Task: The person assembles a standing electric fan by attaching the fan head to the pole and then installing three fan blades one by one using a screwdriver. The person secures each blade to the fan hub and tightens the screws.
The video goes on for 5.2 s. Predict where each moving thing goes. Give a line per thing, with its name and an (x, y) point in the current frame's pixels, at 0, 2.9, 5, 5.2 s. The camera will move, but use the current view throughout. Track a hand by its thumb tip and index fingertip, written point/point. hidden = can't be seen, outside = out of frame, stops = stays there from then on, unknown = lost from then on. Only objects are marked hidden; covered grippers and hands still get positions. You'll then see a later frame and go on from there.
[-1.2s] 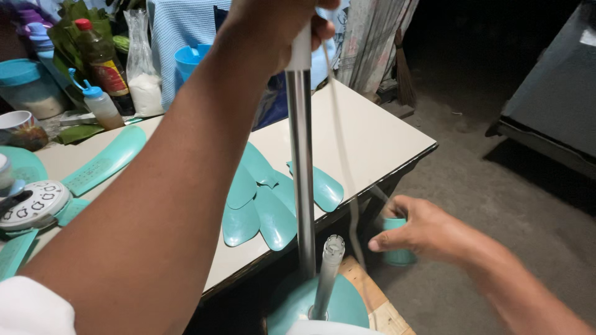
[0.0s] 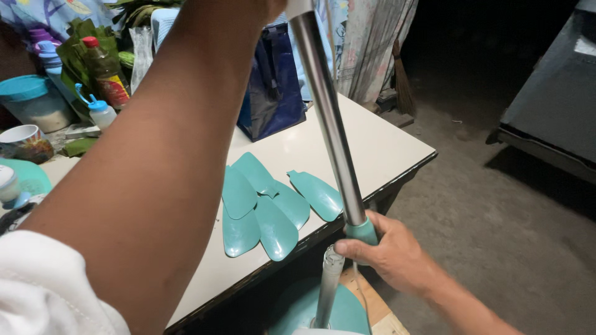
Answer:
teal and white fan head with chrome tube: (315, 65) hidden hidden (313, 53)
teal locking collar: (361, 234) (324, 163) (325, 168) (325, 170)
right hand: (336, 247)/(350, 242) (290, 174)/(320, 174) (296, 172)/(321, 177) (296, 175)/(320, 179)

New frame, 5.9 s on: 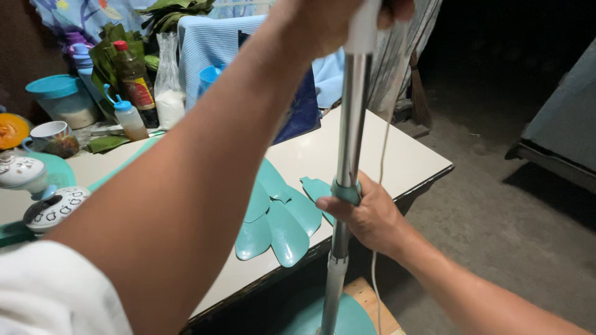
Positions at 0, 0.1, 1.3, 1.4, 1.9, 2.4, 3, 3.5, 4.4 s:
teal and white fan head with chrome tube: (361, 73) (365, 74) (381, 53) (379, 54) (382, 54) (385, 59) (396, 80) (397, 84) (395, 93)
teal locking collar: (346, 197) (347, 204) (333, 263) stops
right hand: (318, 202)/(340, 203) (320, 209)/(343, 209) (339, 275)/(336, 249) (346, 267)/(349, 264) (355, 268)/(343, 243) (330, 279)/(328, 258) (326, 274)/(327, 252) (327, 279)/(329, 246) (329, 281)/(331, 252)

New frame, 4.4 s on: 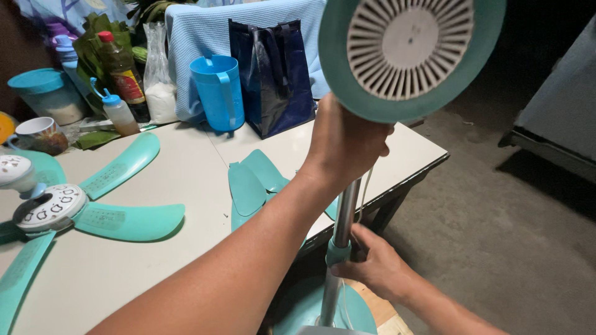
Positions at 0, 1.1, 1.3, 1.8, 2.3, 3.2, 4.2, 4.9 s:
teal and white fan head with chrome tube: (399, 79) (380, 121) (383, 122) (376, 136) (359, 132) (366, 133) (362, 136) (362, 138)
left hand: (394, 117)/(392, 119) (377, 144)/(375, 142) (378, 141)/(377, 142) (374, 155)/(376, 151) (385, 148)/(386, 148) (372, 156)/(373, 152) stops
right hand: (334, 271)/(334, 243) (335, 259)/(330, 236) (334, 261)/(336, 226) (337, 258)/(331, 235) (335, 256)/(331, 230) (337, 255)/(333, 233) (334, 262)/(329, 236) (335, 260)/(329, 233)

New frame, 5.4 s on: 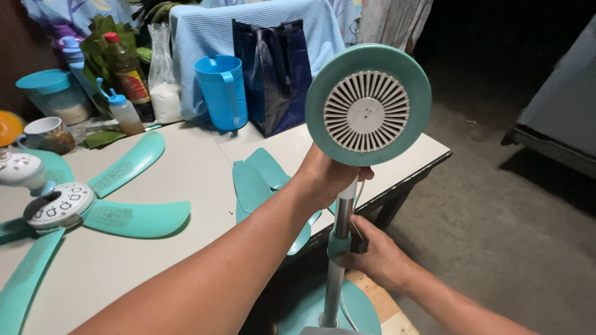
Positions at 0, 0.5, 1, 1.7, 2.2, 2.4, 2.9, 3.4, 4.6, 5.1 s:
teal and white fan head with chrome tube: (363, 137) (363, 136) (364, 136) (363, 136) (363, 136) (361, 136) (361, 136) (366, 137) (372, 145) (373, 138)
left hand: (372, 152)/(375, 149) (371, 151)/(375, 150) (370, 147)/(373, 147) (371, 150)/(375, 151) (369, 151)/(373, 150) (370, 149)/(372, 150) (373, 148)/(374, 148) (372, 150)/(374, 150) (377, 156)/(378, 163) (371, 162)/(372, 155)
right hand: (336, 261)/(336, 232) (342, 251)/(336, 233) (333, 266)/(334, 227) (332, 258)/(333, 238) (335, 257)/(333, 234) (334, 259)/(342, 235) (336, 257)/(335, 239) (336, 259)/(328, 231) (336, 268)/(333, 247) (328, 250)/(336, 235)

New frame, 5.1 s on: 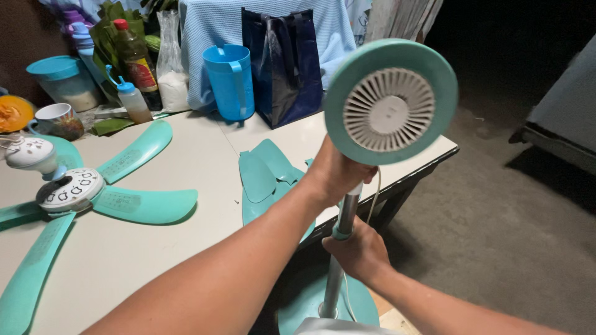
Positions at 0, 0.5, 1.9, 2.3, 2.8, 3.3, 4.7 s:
teal and white fan head with chrome tube: (382, 135) (362, 138) (352, 122) (361, 124) (368, 126) (350, 124) (362, 108)
left hand: (378, 159)/(381, 152) (397, 161)/(387, 162) (393, 146)/(378, 155) (399, 146)/(383, 155) (375, 160)/(374, 161) (387, 140)/(376, 128) (406, 137)/(389, 137)
right hand: (331, 246)/(339, 230) (331, 263)/(334, 246) (323, 239)/(333, 235) (324, 249)/(328, 236) (319, 250)/(327, 240) (318, 238)/(328, 230) (327, 243)/(335, 239)

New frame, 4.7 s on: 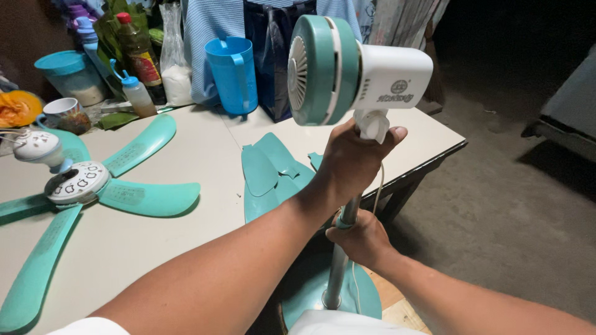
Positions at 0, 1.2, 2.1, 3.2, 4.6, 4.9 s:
teal and white fan head with chrome tube: (361, 98) (386, 103) (433, 113) (429, 112) (410, 118) (403, 120)
teal locking collar: (344, 227) (363, 213) (372, 213) (371, 213) (358, 219) (359, 219)
teal round fan base with lower pole: (332, 293) (349, 286) (354, 279) (347, 283) stops
left hand: (407, 126)/(390, 126) (430, 123)/(415, 126) (411, 120)/(414, 126) (416, 133)/(414, 139) (392, 147)/(398, 146) (397, 139)/(398, 137)
right hand: (331, 235)/(338, 232) (355, 228)/(357, 218) (359, 221)/(369, 215) (353, 221)/(363, 219) (348, 237)/(349, 225) (343, 227)/(351, 220)

